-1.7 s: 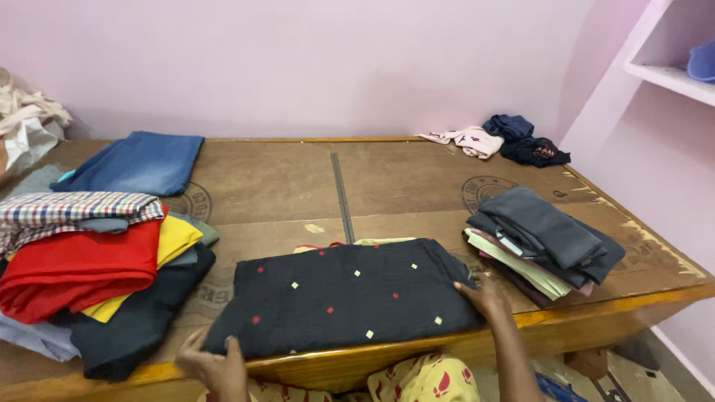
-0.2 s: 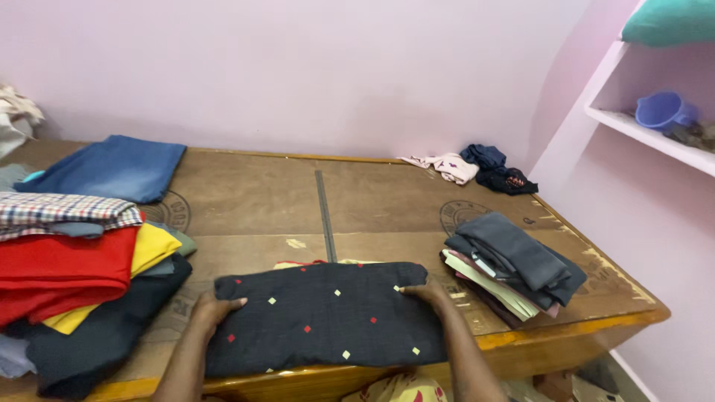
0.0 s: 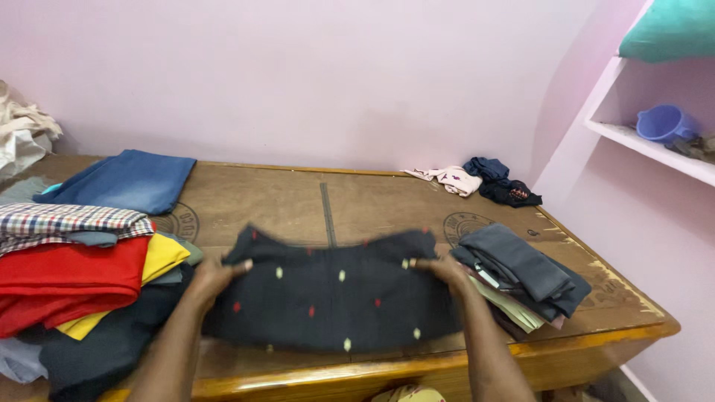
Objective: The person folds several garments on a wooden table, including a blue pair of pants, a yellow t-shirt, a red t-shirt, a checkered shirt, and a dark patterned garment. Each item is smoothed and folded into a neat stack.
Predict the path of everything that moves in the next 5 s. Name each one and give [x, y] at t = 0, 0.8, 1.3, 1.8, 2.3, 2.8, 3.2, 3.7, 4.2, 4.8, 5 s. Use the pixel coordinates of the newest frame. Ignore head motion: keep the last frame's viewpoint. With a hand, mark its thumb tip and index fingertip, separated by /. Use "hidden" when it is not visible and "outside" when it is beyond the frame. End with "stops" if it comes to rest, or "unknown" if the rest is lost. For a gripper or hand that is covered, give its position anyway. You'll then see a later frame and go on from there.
black garment with red and cream diamonds: [332, 293] [323, 304] [319, 301] [324, 306] [322, 302] [323, 303] [320, 302] [326, 298] [330, 302] [322, 300] [324, 304]
left hand: [250, 266]/[243, 259] [267, 328]/[272, 307] [283, 298]/[281, 296] [299, 338]/[294, 295] [294, 289]/[293, 280] [291, 287]/[288, 278] [276, 291]/[282, 277] [265, 316]/[268, 291] [278, 328]/[274, 312] [264, 341]/[269, 311] [271, 332]/[274, 316]
right hand: [412, 264]/[422, 251] [396, 302]/[395, 289] [372, 339]/[372, 309] [384, 315]/[387, 316] [358, 311]/[366, 293] [375, 329]/[375, 302] [412, 300]/[404, 295] [462, 271]/[465, 261] [468, 307]/[473, 303] [454, 318]/[443, 296] [444, 309]/[447, 307]

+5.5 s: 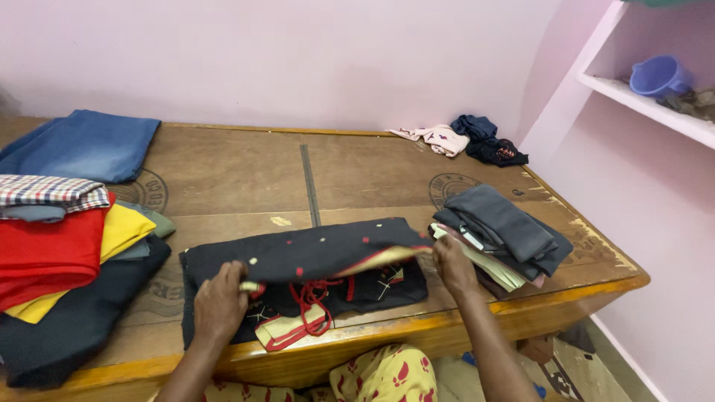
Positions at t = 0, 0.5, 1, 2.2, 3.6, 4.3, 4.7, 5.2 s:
left hand: [244, 287]/[241, 274] [263, 324]/[262, 294] [265, 297]/[260, 284] [270, 288]/[266, 287] [289, 280]/[262, 264] stops
right hand: [438, 248]/[438, 257] [419, 281]/[418, 264] [413, 250]/[420, 246] [421, 266]/[418, 260] [433, 263]/[442, 279] [442, 281]/[447, 273] [358, 275]/[366, 257] [401, 267]/[418, 253]

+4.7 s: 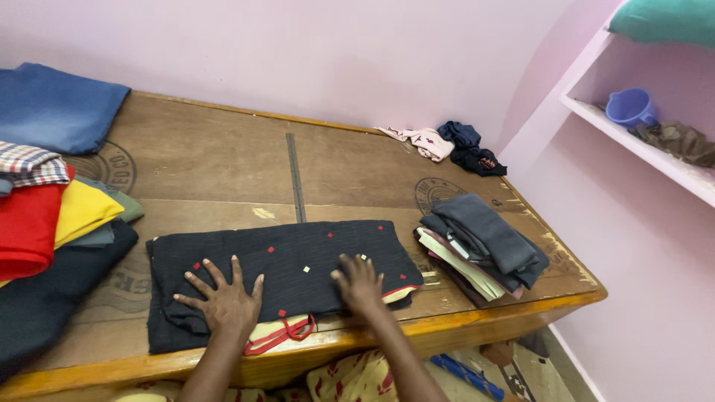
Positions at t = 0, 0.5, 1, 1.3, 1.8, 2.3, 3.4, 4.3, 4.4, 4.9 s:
black garment with red and cream diamonds: [278, 281] [278, 281] [278, 281] [278, 281] [278, 281] [278, 281] [284, 281] [321, 282] [318, 277] [308, 279]
left hand: [260, 279]/[232, 259] [260, 280]/[231, 259] [239, 274]/[203, 255] [273, 265]/[251, 247] [225, 250]/[196, 232] [174, 257]/[147, 242] [182, 268]/[131, 239] [366, 269]/[349, 237] [339, 263]/[327, 239] [309, 292]/[293, 266]
right hand: [336, 275]/[345, 257] [379, 270]/[397, 257] [354, 267]/[369, 248] [273, 273]/[274, 251] [326, 242]/[334, 225] [360, 241]/[372, 226] [270, 259]/[285, 252] [407, 272]/[404, 265] [402, 270]/[408, 261] [298, 261]/[302, 240]

